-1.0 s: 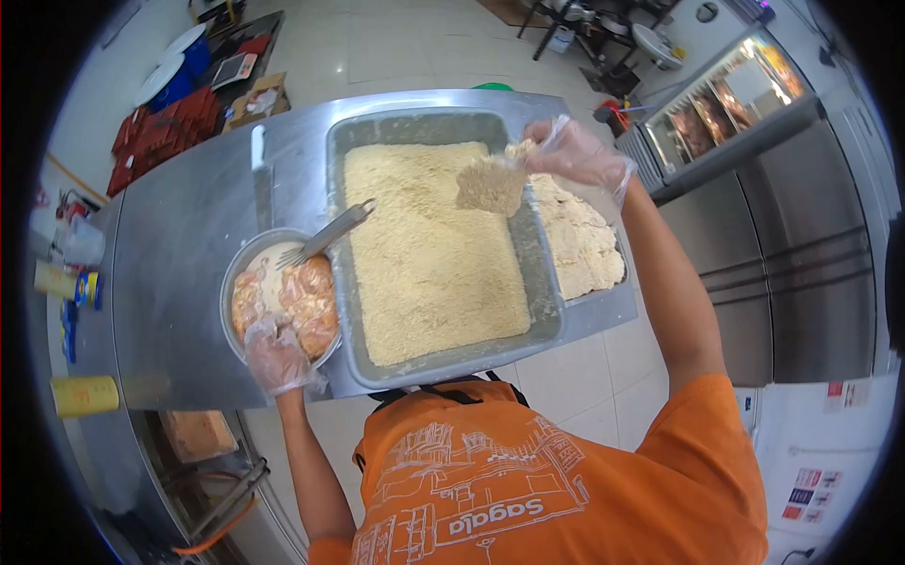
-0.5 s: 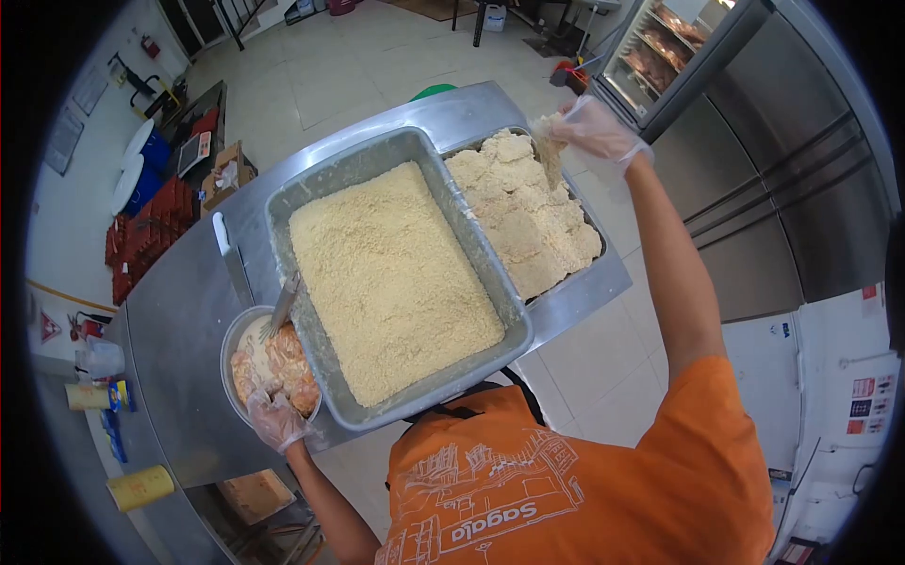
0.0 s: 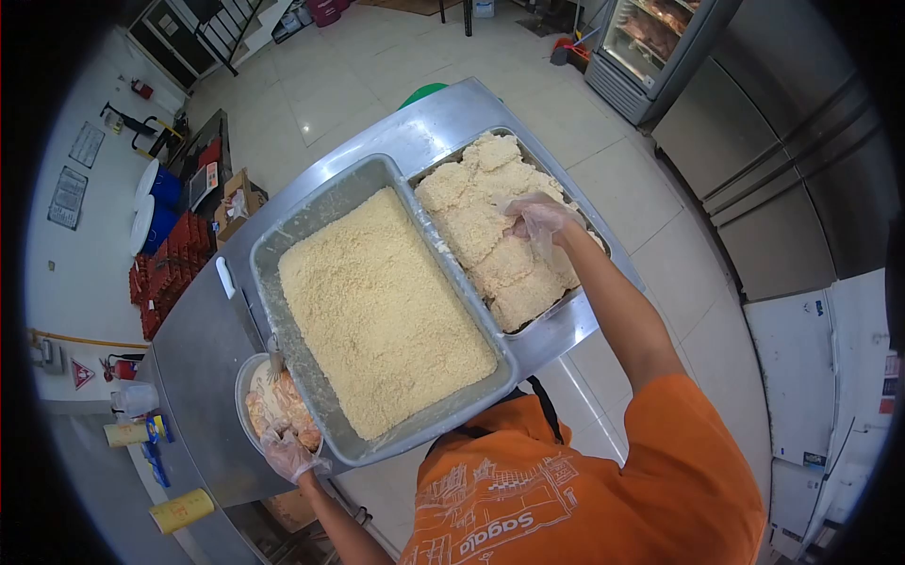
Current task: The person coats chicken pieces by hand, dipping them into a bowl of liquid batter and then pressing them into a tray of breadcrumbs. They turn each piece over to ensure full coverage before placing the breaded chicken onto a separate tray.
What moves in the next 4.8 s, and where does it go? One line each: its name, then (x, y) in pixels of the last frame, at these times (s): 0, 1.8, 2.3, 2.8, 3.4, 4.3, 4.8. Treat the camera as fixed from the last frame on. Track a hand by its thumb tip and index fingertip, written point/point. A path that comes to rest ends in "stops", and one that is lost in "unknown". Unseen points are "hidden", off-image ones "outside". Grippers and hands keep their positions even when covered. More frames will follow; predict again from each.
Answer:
battered raw chicken piece: hidden hidden (256, 428) (277, 417) (268, 413) (271, 414) (274, 409)
left hand: (288, 431)/(283, 426) (265, 429)/(263, 432) (230, 423)/(243, 422) (287, 408)/(287, 403) (275, 404)/(274, 402) (288, 425)/(285, 421) (281, 414)/(277, 408)
right hand: (505, 213)/(508, 216) (389, 315)/(393, 310) (379, 305)/(390, 296) (382, 306)/(396, 298) (382, 311)/(401, 308) (388, 321)/(404, 318) (390, 319)/(404, 314)

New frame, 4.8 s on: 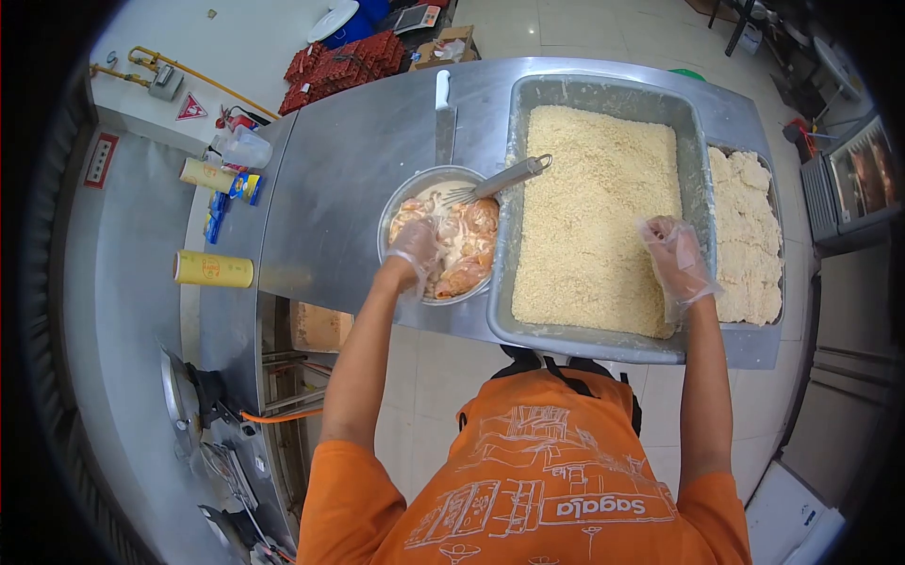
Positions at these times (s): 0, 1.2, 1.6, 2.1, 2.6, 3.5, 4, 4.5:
battered raw chicken piece: (430, 230) (432, 221) (413, 223) (404, 230) (405, 228) (615, 259) (600, 244) hidden
left hand: (436, 239)/(434, 231) (432, 221)/(427, 216) (413, 204)/(417, 197) (389, 211)/(393, 202) (388, 209)/(384, 193) (600, 225)/(605, 224) (423, 253)/(419, 240) (424, 257)/(417, 243)
right hand: (646, 231)/(653, 236) (636, 232)/(650, 244) (569, 279)/(567, 268) (581, 212)/(579, 201) (608, 193)/(604, 184) (673, 202)/(669, 194) (541, 247)/(535, 264) (604, 226)/(594, 215)

